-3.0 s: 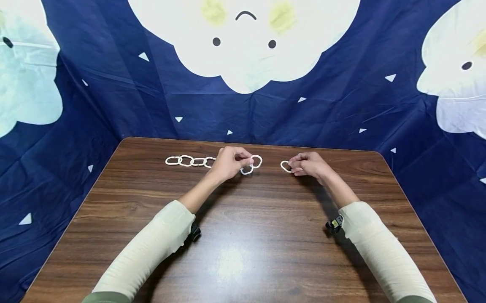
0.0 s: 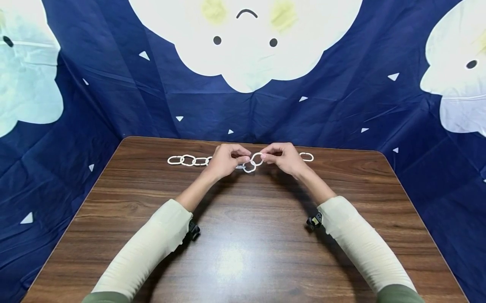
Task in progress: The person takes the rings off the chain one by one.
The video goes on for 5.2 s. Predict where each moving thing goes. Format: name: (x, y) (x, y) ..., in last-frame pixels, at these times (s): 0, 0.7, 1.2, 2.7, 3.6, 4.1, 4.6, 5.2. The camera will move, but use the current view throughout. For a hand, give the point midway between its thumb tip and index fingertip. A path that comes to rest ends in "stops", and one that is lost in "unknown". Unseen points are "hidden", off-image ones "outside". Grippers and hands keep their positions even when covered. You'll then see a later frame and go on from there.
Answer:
white plastic oval ring: (257, 159) (257, 155) (258, 151) (261, 153) (258, 152) (264, 151) (271, 150) (275, 159)
white plastic oval ring: (249, 167) (251, 163) (251, 162) (251, 156) stops
right hand: (255, 155) (255, 150) (257, 147) (260, 154) (256, 157) (260, 155) (270, 153) (274, 161)

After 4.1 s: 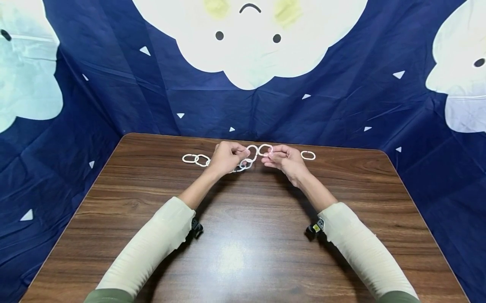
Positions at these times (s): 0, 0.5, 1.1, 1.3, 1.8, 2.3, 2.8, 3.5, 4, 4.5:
white plastic oval ring: (266, 150) (273, 148) (276, 157) (275, 161) (274, 166) stops
right hand: (262, 153) (272, 152) (276, 159) (274, 163) (274, 166) (273, 168) (274, 170) (270, 162) (264, 155) (259, 152)

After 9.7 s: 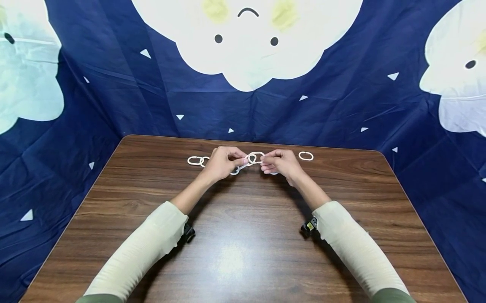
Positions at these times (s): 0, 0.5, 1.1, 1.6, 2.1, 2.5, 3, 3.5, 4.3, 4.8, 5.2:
white plastic oval ring: (257, 157) (256, 155) (255, 154) (258, 153) (263, 153) (274, 153) (283, 154) (293, 155) (302, 163) stops
right hand: (255, 158) (254, 158) (252, 158) (254, 156) (261, 156) (272, 155) (282, 157) (290, 159) (299, 166) stops

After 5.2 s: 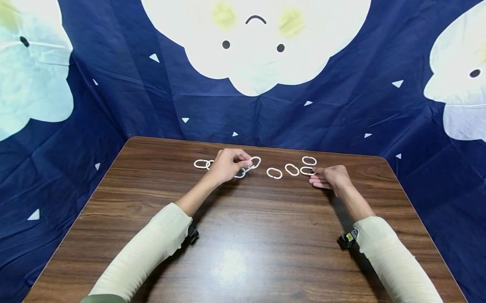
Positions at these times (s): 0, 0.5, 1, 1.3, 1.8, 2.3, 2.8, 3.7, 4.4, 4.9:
right hand: (306, 170) (307, 172) (307, 170) (305, 168) (297, 163) (283, 163) (269, 163) (257, 163) (257, 160) (257, 158)

